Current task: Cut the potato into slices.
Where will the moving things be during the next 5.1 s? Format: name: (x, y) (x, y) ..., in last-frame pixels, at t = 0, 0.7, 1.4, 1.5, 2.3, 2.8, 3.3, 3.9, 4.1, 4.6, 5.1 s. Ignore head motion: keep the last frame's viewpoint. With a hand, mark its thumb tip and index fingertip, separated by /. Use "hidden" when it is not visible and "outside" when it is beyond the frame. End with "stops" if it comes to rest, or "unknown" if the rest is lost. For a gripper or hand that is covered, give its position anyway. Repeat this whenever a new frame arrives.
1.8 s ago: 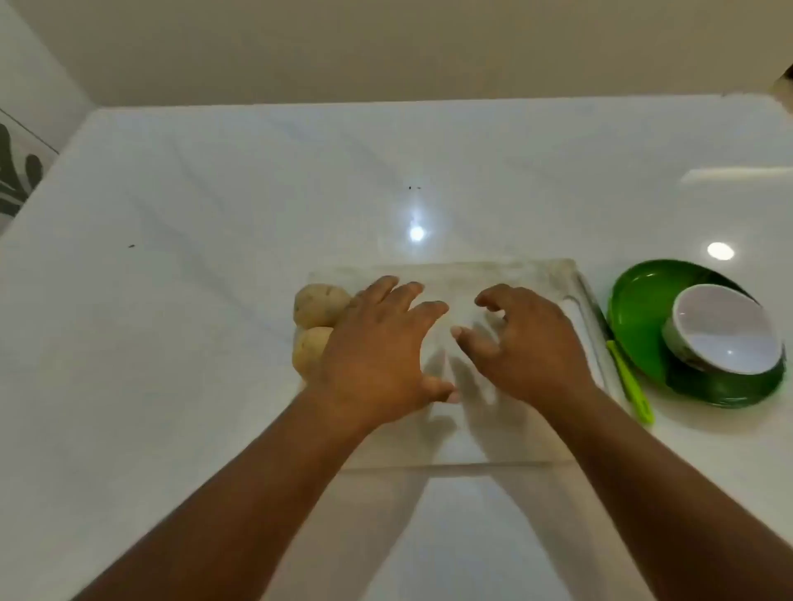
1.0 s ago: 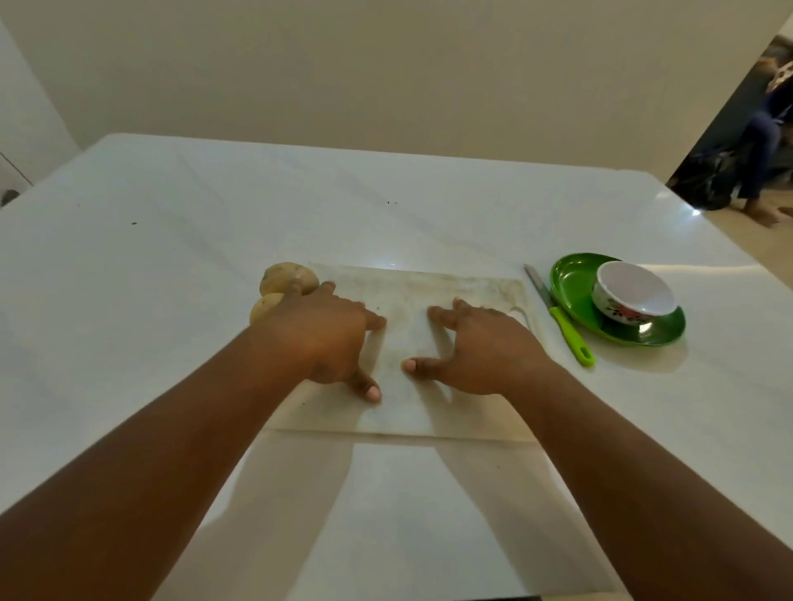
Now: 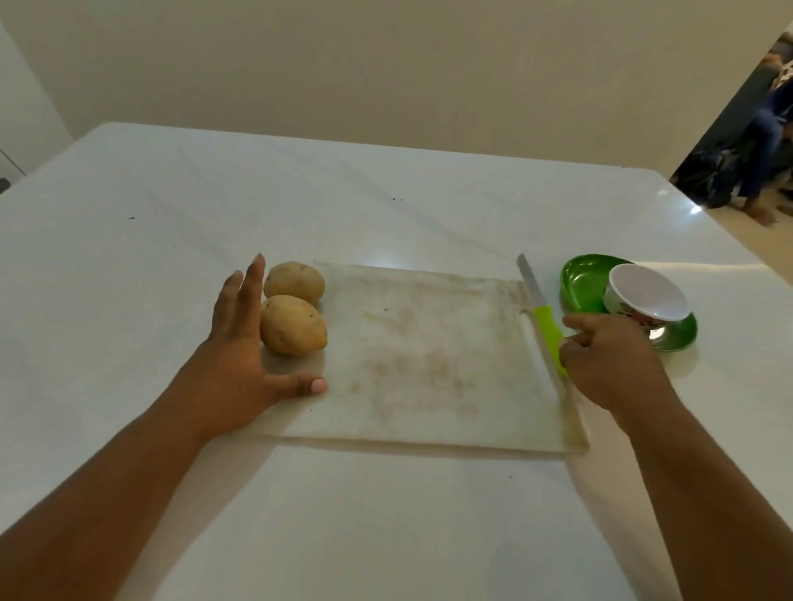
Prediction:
green-handled knife: (543, 311) (501, 293) (469, 287) (464, 291) (443, 326) (442, 349) (434, 348) (435, 347) (424, 327) (427, 331) (423, 322)
yellow-brown potato: (292, 325) (273, 330) (370, 327) (386, 317) (380, 314) (376, 314) (375, 313) (374, 312) stops
left hand: (328, 390)/(260, 251) (301, 394)/(260, 274) (381, 357)/(379, 283) (403, 347)/(396, 279) (394, 316)/(384, 277) stops
right hand: (570, 347)/(562, 320) (520, 327)/(510, 313) (464, 328)/(456, 323) (456, 302)/(445, 315) (449, 321)/(429, 317) (453, 340)/(430, 311) (446, 340)/(420, 306) (448, 340)/(423, 313) (439, 323)/(417, 296) (430, 344)/(427, 355) (430, 361)/(429, 351)

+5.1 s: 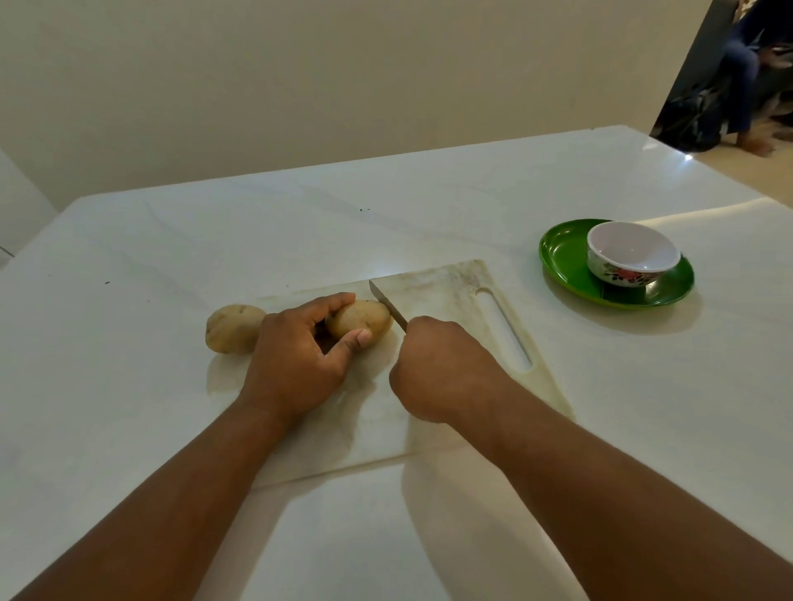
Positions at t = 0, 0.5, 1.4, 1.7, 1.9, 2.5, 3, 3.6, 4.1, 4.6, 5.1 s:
green-handled knife: (405, 326) (415, 339) (399, 329) (401, 334) (394, 327) (447, 376) (410, 336) (403, 337) (395, 336) (386, 321) (402, 344)
right hand: (412, 365)/(410, 355) (422, 351)/(408, 367) (408, 365)/(408, 362) (401, 365)/(406, 368) (400, 359)/(402, 363) (458, 393)/(462, 408) (408, 334)/(401, 365) (402, 334)/(399, 363) (393, 343)/(398, 363) (389, 368)/(395, 344) (378, 351)/(380, 361)

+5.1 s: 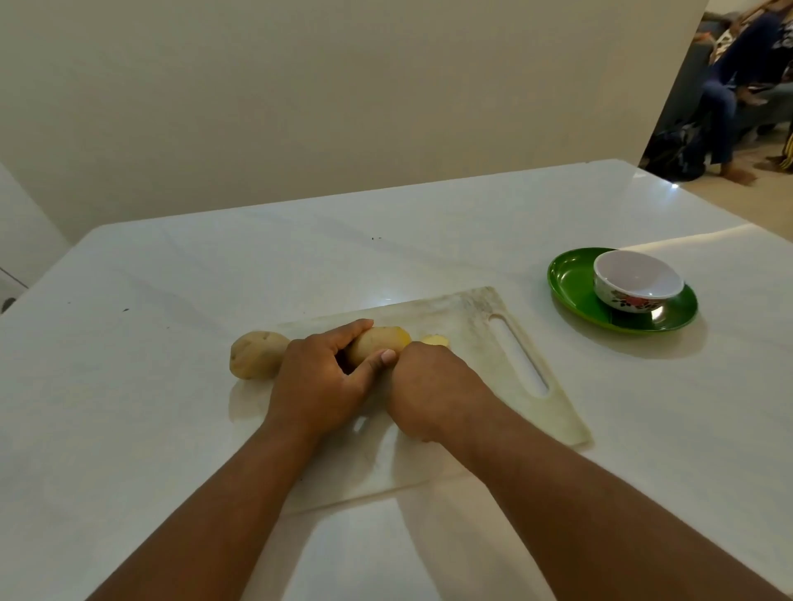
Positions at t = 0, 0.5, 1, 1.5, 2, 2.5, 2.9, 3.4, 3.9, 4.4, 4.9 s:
green-handled knife: (421, 369) (443, 397) (419, 355) (417, 365) (417, 365) (405, 352) (406, 355) (405, 375) (446, 415) (403, 380) (402, 378)
yellow-brown potato: (378, 344) (372, 345) (370, 345) (368, 345) (368, 346) (372, 347) (374, 348) (373, 350) (363, 353) stops
left hand: (392, 353)/(372, 317) (389, 350)/(365, 315) (378, 355)/(359, 314) (377, 353)/(357, 314) (378, 355)/(359, 315) (385, 356)/(364, 316) (383, 357)/(362, 316) (381, 358)/(364, 318) (369, 369)/(361, 325) (373, 376)/(356, 323) (376, 372)/(358, 322)
right hand: (398, 376)/(400, 386) (437, 419)/(443, 425) (420, 360)/(418, 374) (419, 370)/(422, 386) (420, 374)/(423, 387) (408, 380)/(412, 376) (415, 399)/(416, 386) (411, 413)/(412, 413) (453, 425)/(460, 452) (401, 386)/(407, 407) (412, 409)/(411, 406)

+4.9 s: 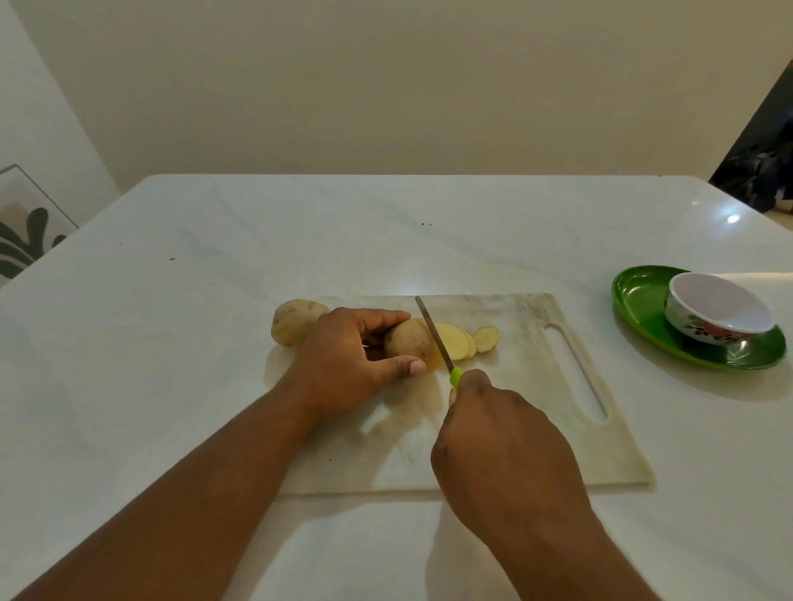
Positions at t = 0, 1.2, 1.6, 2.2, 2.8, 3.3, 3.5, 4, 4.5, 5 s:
green-handled knife: (455, 373) (447, 375) (448, 366) (451, 403) (442, 403) (358, 389) (350, 378) (367, 402) (317, 365) (314, 379)
yellow-brown potato: (410, 343) (417, 346) (416, 343) (415, 346) (386, 338) (303, 342) (303, 344) (300, 350) (283, 356) (284, 358)
left hand: (423, 362)/(408, 307) (428, 363)/(416, 309) (426, 357)/(414, 310) (425, 357)/(407, 312) (398, 355)/(383, 309) (318, 357)/(298, 310) (315, 359)/(296, 312) (310, 369)/(295, 320) (298, 382)/(281, 327) (298, 382)/(279, 327)
right hand: (461, 407)/(462, 403) (446, 417)/(445, 406) (452, 411)/(455, 411) (461, 440)/(461, 446) (450, 418)/(456, 438) (369, 403)/(377, 420) (354, 384)/(366, 403) (364, 396)/(384, 425) (315, 372)/(323, 390) (315, 390)/(325, 411)

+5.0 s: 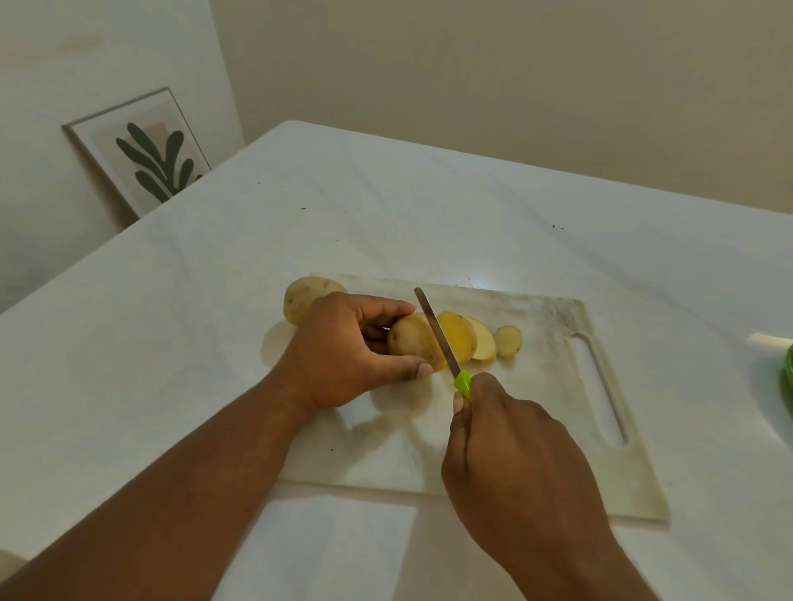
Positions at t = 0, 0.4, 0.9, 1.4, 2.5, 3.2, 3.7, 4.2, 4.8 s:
green-handled knife: (461, 378) (462, 373) (448, 356) (450, 370) (512, 422) (454, 375) (451, 366) (444, 366) (451, 417)
left hand: (427, 370)/(413, 308) (429, 368)/(416, 308) (429, 366)/(416, 310) (427, 362)/(417, 309) (426, 360)/(412, 310) (427, 372)/(405, 322) (428, 368)/(409, 325) (435, 362)/(412, 321) (429, 351)/(413, 321)
right hand: (461, 390)/(468, 415) (464, 396)/(471, 403) (449, 394)/(445, 377) (452, 417)/(451, 415) (510, 428)/(517, 463) (457, 400)/(462, 387) (463, 400)/(461, 391) (449, 403)/(451, 389) (456, 452)/(458, 452)

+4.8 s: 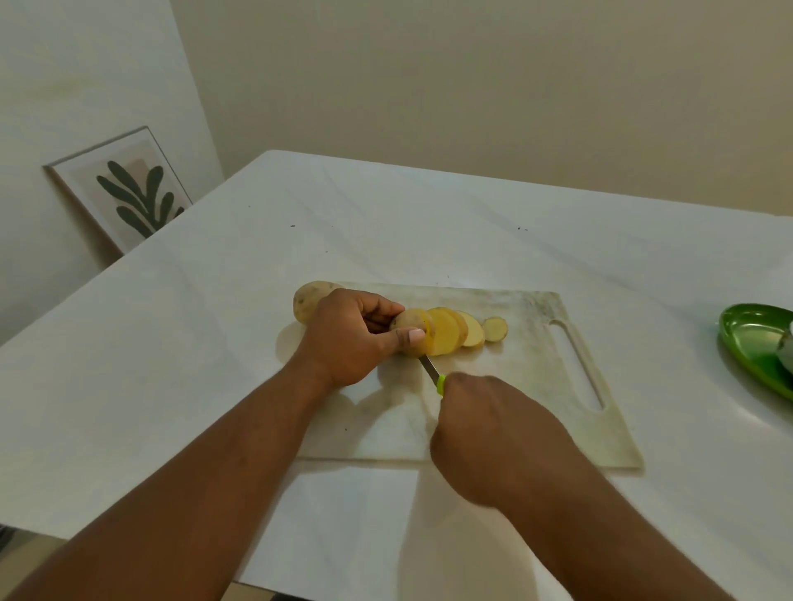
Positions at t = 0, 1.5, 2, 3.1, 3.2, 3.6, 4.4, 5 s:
green-handled knife: (441, 383) (451, 361) (447, 361) (431, 361) (431, 381) (464, 418) (479, 380) (471, 369)
yellow-brown potato: (409, 330) (411, 338) (412, 340) (414, 340) (413, 343) (419, 346) (412, 350) (402, 362)
left hand: (418, 335)/(402, 311) (407, 348)/(400, 315) (416, 342)/(401, 325) (415, 345)/(400, 335) (415, 341)/(396, 335) (423, 343)/(408, 328) (428, 346)/(408, 330) (408, 381)/(411, 343)
right hand: (448, 412)/(450, 411) (456, 382)/(461, 384) (453, 389)/(458, 383) (436, 413)/(437, 393) (435, 427)/(435, 411) (473, 441)/(484, 455) (483, 389)/(494, 412) (474, 378)/(484, 398)

